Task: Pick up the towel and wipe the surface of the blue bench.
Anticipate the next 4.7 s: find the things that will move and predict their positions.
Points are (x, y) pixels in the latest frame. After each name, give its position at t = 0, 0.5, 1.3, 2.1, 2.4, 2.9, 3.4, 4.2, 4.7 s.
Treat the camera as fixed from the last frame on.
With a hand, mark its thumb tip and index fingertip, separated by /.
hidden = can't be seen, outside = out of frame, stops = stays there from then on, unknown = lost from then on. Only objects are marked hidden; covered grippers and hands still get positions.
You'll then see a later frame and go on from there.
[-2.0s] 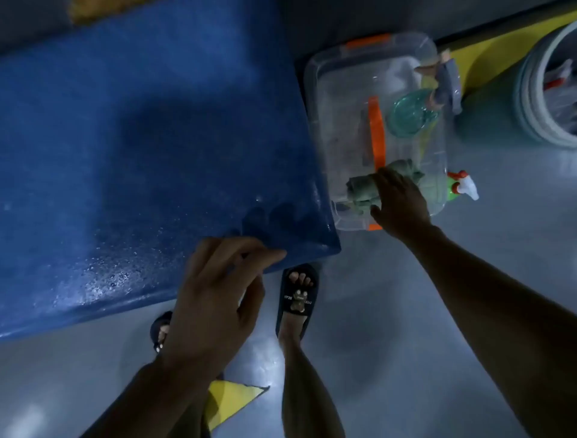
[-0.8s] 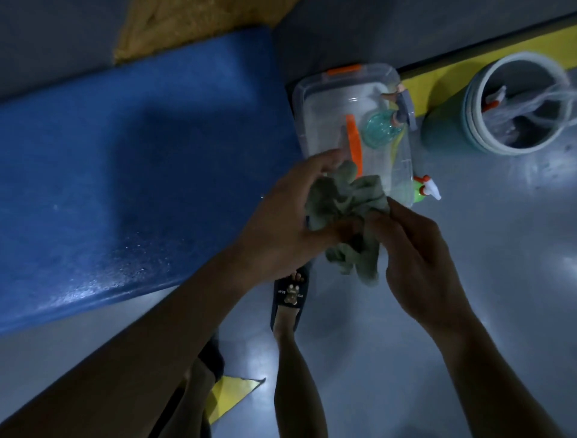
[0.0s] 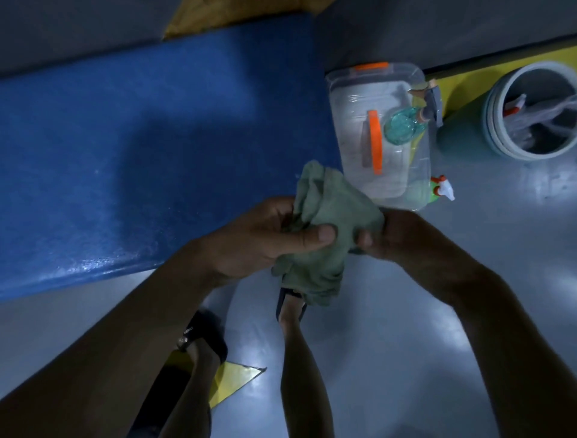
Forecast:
green towel: (326, 226) (291, 250) (312, 258) (379, 217) (341, 188) (257, 217) (224, 208) (254, 212) (351, 184)
left hand: (324, 235)/(338, 224) (278, 256)/(251, 178) (306, 270)/(310, 252) (217, 234)/(210, 194) (200, 235)/(181, 184) (201, 235)/(185, 183) stops
right hand: (358, 238)/(334, 216) (321, 226)/(346, 178) (328, 249)/(296, 247) (382, 216)/(391, 224) (342, 201)/(355, 183) (277, 232)/(264, 207) (232, 231)/(228, 197) (273, 236)/(260, 202) (359, 202)/(363, 175)

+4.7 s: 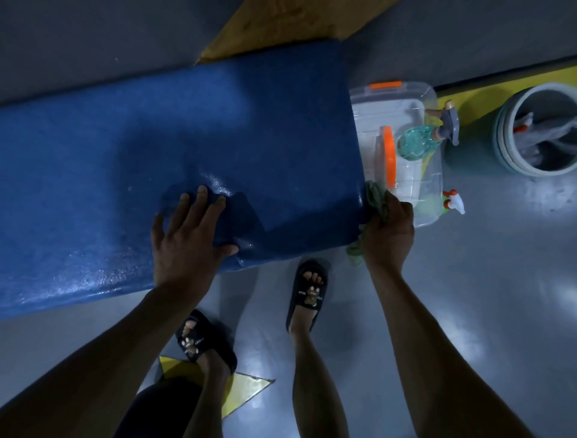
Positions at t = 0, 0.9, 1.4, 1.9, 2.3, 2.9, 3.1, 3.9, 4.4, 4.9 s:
green towel: (374, 200) (342, 185) (342, 182) (203, 231) (372, 211) (226, 243) (313, 203) (337, 159) (316, 143) (280, 143)
left hand: (232, 248)/(217, 200) (232, 248)/(217, 198) (213, 252)/(205, 192) (198, 244)/(186, 174) (203, 247)/(186, 175) (202, 245)/(186, 176) (203, 247)/(187, 176) stops
right hand: (383, 219)/(385, 193) (346, 212)/(354, 173) (353, 204)/(349, 165) (219, 257)/(200, 231) (384, 224)/(387, 196) (236, 265)/(229, 238) (318, 220)/(316, 189) (336, 194)/(344, 150) (322, 164)/(316, 129) (303, 172)/(283, 131)

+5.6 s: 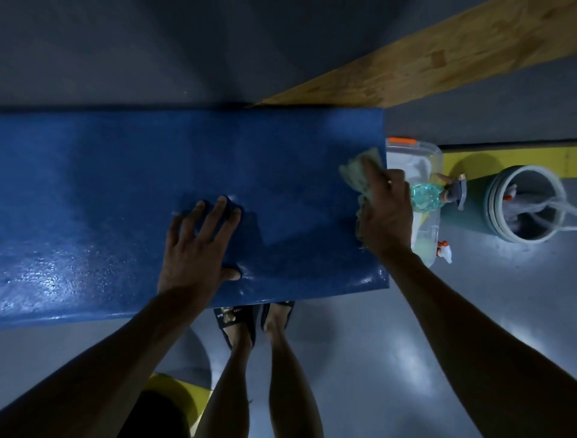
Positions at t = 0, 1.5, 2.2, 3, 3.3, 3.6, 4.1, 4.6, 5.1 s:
green towel: (359, 173) (309, 129) (356, 122) (382, 127) (386, 224) (380, 186) (384, 220) (386, 264) (337, 269)
right hand: (370, 200)/(371, 159) (329, 148)/(313, 114) (370, 132)/(368, 105) (390, 153)/(393, 123) (389, 256)/(396, 222) (387, 218)/(394, 184) (392, 246)/(398, 213) (389, 284)/(396, 254) (349, 294)/(343, 260)

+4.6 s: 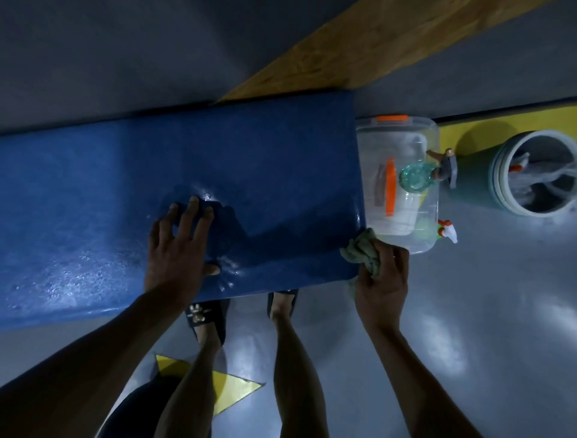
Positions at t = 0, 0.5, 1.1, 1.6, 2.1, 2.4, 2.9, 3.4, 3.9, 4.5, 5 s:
green towel: (362, 252) (311, 260) (172, 288) (184, 264) (278, 255) (147, 279) (155, 243) (271, 206) (274, 190) (231, 165) (161, 177)
left hand: (212, 276)/(204, 214) (213, 273)/(204, 209) (136, 300)/(130, 240) (135, 298)/(131, 239) (139, 296)/(127, 237) (137, 295)/(129, 237) (135, 295)/(129, 240) (139, 295)/(129, 236) (137, 297)/(132, 237) (138, 299)/(131, 237) (129, 285)/(129, 233)
right hand: (367, 272)/(372, 241) (325, 284)/(314, 250) (185, 314)/(175, 286) (188, 290)/(188, 262) (264, 283)/(284, 253) (167, 309)/(147, 280) (158, 269)/(160, 235) (260, 238)/(275, 198) (284, 225)/(279, 180) (248, 199)/(238, 154) (189, 218)/(157, 167)

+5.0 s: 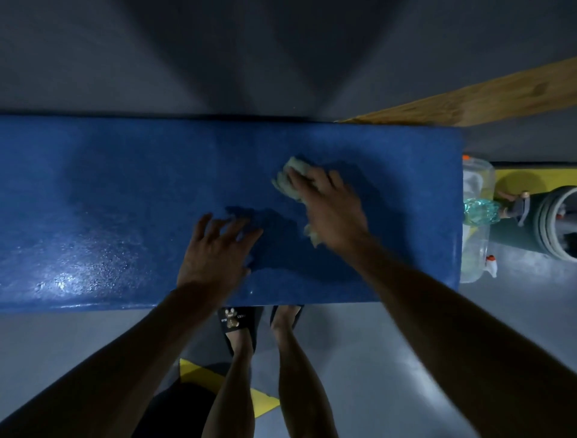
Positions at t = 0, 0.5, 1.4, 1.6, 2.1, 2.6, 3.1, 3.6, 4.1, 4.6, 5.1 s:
green towel: (292, 180) (322, 135) (274, 139) (355, 131) (267, 128) (336, 129) (227, 130) (141, 136) (288, 143) (302, 162) (204, 192)
left hand: (242, 279)/(252, 228) (230, 261)/(239, 202) (229, 263)/(238, 203) (230, 263)/(239, 203) (234, 257)/(240, 199) (161, 252)/(156, 189) (165, 245)/(156, 185) stops
right hand: (306, 221)/(294, 170) (327, 162)/(325, 128) (291, 173)/(276, 133) (375, 165)/(363, 123) (283, 162)/(272, 127) (346, 162)/(347, 122) (249, 154)/(234, 122) (159, 166)/(148, 136) (272, 182)/(292, 144) (310, 198)/(311, 157) (232, 214)/(210, 183)

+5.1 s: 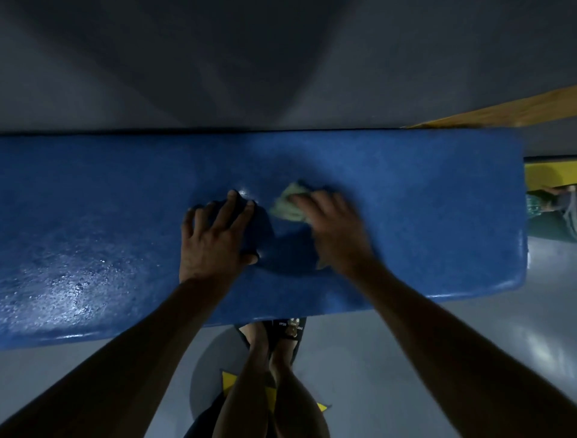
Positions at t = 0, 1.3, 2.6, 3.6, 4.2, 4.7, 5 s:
green towel: (290, 203) (294, 248) (253, 275) (395, 266) (260, 282) (336, 269) (181, 291)
left hand: (253, 260)/(246, 203) (255, 257)/(249, 201) (227, 285)/(229, 234) (208, 312)/(207, 270) (162, 324)/(163, 281) (118, 326)/(117, 278) (113, 329)/(109, 275)
right hand: (319, 224)/(298, 195) (320, 269)/(300, 239) (268, 308)/(261, 269) (397, 302)/(407, 262) (255, 312)/(264, 276) (335, 297)/(346, 259) (186, 327)/(188, 282)

